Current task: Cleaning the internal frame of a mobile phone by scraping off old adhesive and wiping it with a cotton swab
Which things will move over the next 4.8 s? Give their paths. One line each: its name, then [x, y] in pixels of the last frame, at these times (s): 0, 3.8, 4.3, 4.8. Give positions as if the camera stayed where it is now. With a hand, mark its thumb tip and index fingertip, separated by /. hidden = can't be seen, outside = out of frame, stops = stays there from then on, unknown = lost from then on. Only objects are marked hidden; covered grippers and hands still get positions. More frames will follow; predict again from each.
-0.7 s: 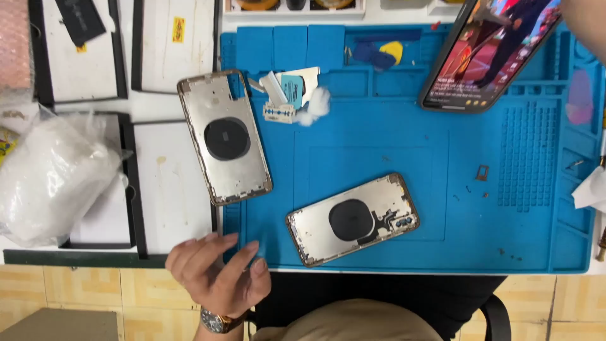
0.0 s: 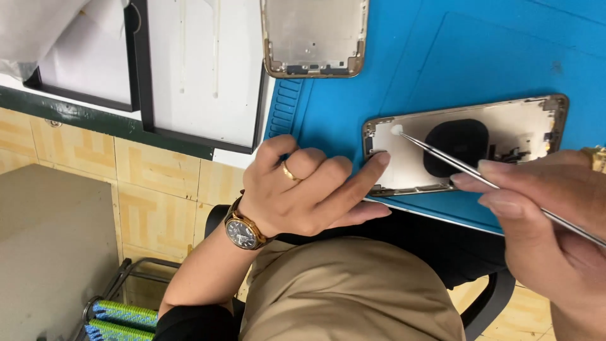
phone back housing with camera lenses and flex cable: [462, 147] [446, 151] [450, 148] [458, 159]
metal tweezers with orange end: [511, 195] hidden hidden [602, 221]
small cotton wad: [397, 130] hidden hidden [524, 195]
left hand: [388, 216]/[383, 154] [380, 189]/[376, 163] [412, 201]/[414, 151] [422, 165]/[451, 150]

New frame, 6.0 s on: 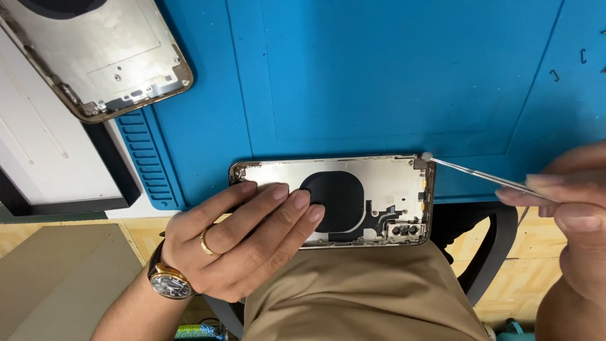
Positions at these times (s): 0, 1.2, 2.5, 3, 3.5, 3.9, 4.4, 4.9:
phone back housing with camera lenses and flex cable: [332, 201] [330, 200] [315, 201] [321, 202] [323, 201] [312, 200] [287, 202] [286, 203]
metal tweezers with orange end: [526, 189] [494, 189] hidden [514, 193] [528, 198] [357, 199] [384, 174] [399, 214]
small cotton wad: [427, 156] [394, 160] hidden [440, 152] [438, 168] [259, 174] [291, 161] [275, 166]
left hand: [301, 214]/[316, 208] [306, 210]/[312, 208] [278, 232]/[303, 204] [290, 224]/[305, 207] [293, 206]/[304, 204] [277, 279]/[258, 206] [259, 271]/[243, 173] [257, 276]/[245, 175]
right hand: [578, 208]/[533, 179] [533, 204]/[503, 171] unknown

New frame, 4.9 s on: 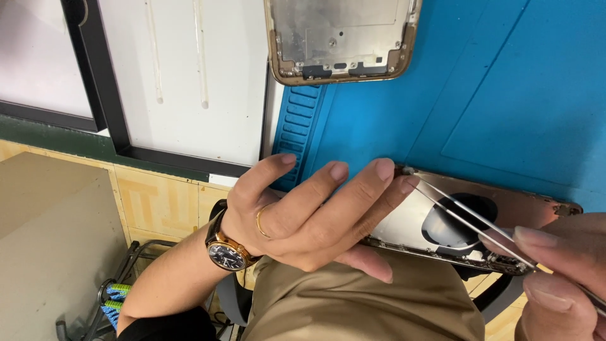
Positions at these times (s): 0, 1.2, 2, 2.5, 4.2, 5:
phone back housing with camera lenses and flex cable: [461, 221] [460, 217] [466, 217] [475, 221] [497, 227] [502, 272]
metal tweezers with orange end: [516, 252] [464, 232] [543, 245] [523, 249] [575, 290] [588, 296]
small cotton wad: [401, 171] [392, 165] [461, 183] [447, 186] [514, 211] [577, 219]
left hand: [396, 285]/[407, 178] [400, 272]/[395, 187] [402, 267]/[395, 187] [413, 271]/[400, 185] [467, 279]/[460, 206] [507, 340]/[536, 283]
right hand: [548, 275]/[518, 231] [482, 271]/[480, 234] [575, 301]/[577, 254] [558, 298]/[555, 256] [591, 314]/[574, 276] [555, 334]/[591, 310]

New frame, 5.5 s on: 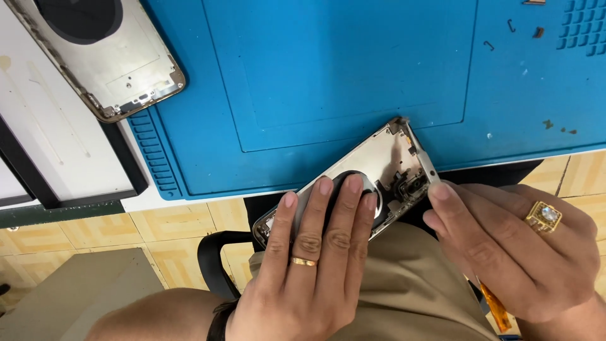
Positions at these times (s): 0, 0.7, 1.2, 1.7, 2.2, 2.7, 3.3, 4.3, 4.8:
phone back housing with camera lenses and flex cable: [343, 194] [358, 196] [350, 199] [320, 159] [320, 157] [318, 151] stops
metal tweezers with orange end: [440, 191] [475, 213] [492, 226] [515, 195] [443, 150] [431, 152] [428, 155] [422, 164] [463, 137]
small cotton wad: [403, 121] [411, 133] [434, 167] [422, 123] [337, 74] [340, 90] [342, 88] [333, 104] [377, 77]
left hand: [363, 246]/[372, 191] [374, 228]/[381, 192] [369, 228]/[376, 190] [319, 193]/[330, 155] [367, 217]/[326, 145] [352, 208]/[325, 143] [348, 204]/[323, 145] [345, 199]/[320, 144] [346, 192]/[323, 140]
right hand: [428, 210]/[436, 189] [482, 209]/[466, 187] [523, 299]/[495, 233] [558, 217]/[526, 179] [419, 158]/[418, 119] [437, 158]/[414, 134] [435, 161]/[411, 135] [428, 164]/[405, 140] [492, 138]/[478, 125]

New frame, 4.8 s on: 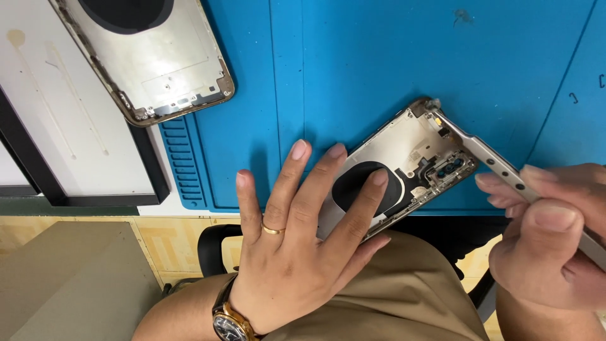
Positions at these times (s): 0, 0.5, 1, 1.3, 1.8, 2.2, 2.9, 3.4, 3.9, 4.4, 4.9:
phone back housing with camera lenses and flex cable: [368, 185] [364, 189] [364, 188] [366, 192] [364, 194] [363, 191] [362, 194] [361, 193] [364, 194] [364, 192] [361, 204]
metal tweezers with orange end: [521, 188] [491, 207] [494, 231] [535, 246] [534, 256] [507, 255] [507, 243] [482, 199] [467, 200] [481, 210] [547, 242]
small cotton wad: [433, 105] [432, 106] [450, 136] [470, 161] [482, 153] [465, 161] [467, 160] [431, 113] [407, 115] [428, 115] [469, 167]
left hand: [395, 233]/[380, 177] [379, 234]/[381, 173] [382, 232]/[379, 175] [380, 230]/[377, 174] [414, 267]/[380, 175] [402, 246]/[378, 178] [350, 219]/[382, 177] [347, 220]/[385, 179] [350, 223]/[384, 180] [350, 221]/[384, 182] [349, 225]/[379, 183]
right hand: [560, 199]/[536, 175] [494, 217]/[498, 187] [491, 249]/[495, 214] [553, 277]/[541, 238] [530, 267]/[541, 234] [508, 267]/[507, 243] [508, 268]/[509, 244] [479, 224]/[474, 194] [468, 225]/[455, 190] [473, 231]/[468, 198] [581, 280]/[550, 231]

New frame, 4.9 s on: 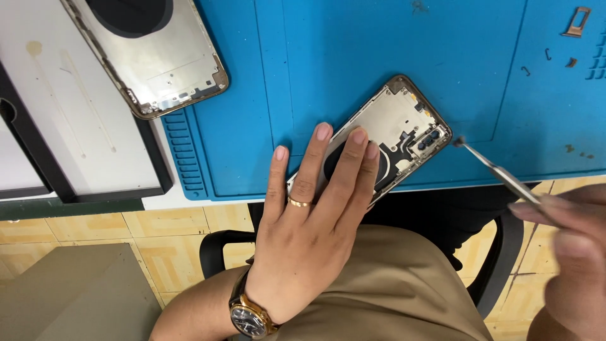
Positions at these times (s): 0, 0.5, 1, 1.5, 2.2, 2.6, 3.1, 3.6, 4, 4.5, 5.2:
phone back housing with camera lenses and flex cable: [360, 161] [352, 178] [352, 178] [352, 178] [361, 169] [404, 199] [413, 212] [342, 181] [338, 175] stops
metal tweezers with orange end: [540, 204] [518, 259] [530, 298] [503, 301] [583, 206] [603, 195] outside [425, 177] [397, 158] [440, 158] [513, 203]
small cotton wad: [459, 142] [431, 258] [373, 277] [379, 245] [511, 162] [526, 147] [570, 130] [308, 126] [295, 114] [353, 124] [433, 163]
left hand: [350, 188]/[375, 148] [432, 307]/[426, 284] [382, 278]/[371, 279] [379, 271]/[370, 261] [276, 203]/[330, 187] [374, 276]/[389, 222] [464, 298]/[443, 252] [345, 235]/[367, 195] [328, 227]/[356, 189] [330, 220]/[353, 192] [347, 206]/[361, 193]
right hand: [575, 233]/[541, 194] [551, 251]/[522, 256] [563, 337]/[541, 275] [507, 317]/[497, 284] outside/[604, 210] outside outside [405, 174]/[396, 153] [384, 163]/[374, 143] [460, 171]/[439, 159] [544, 222]/[519, 204]

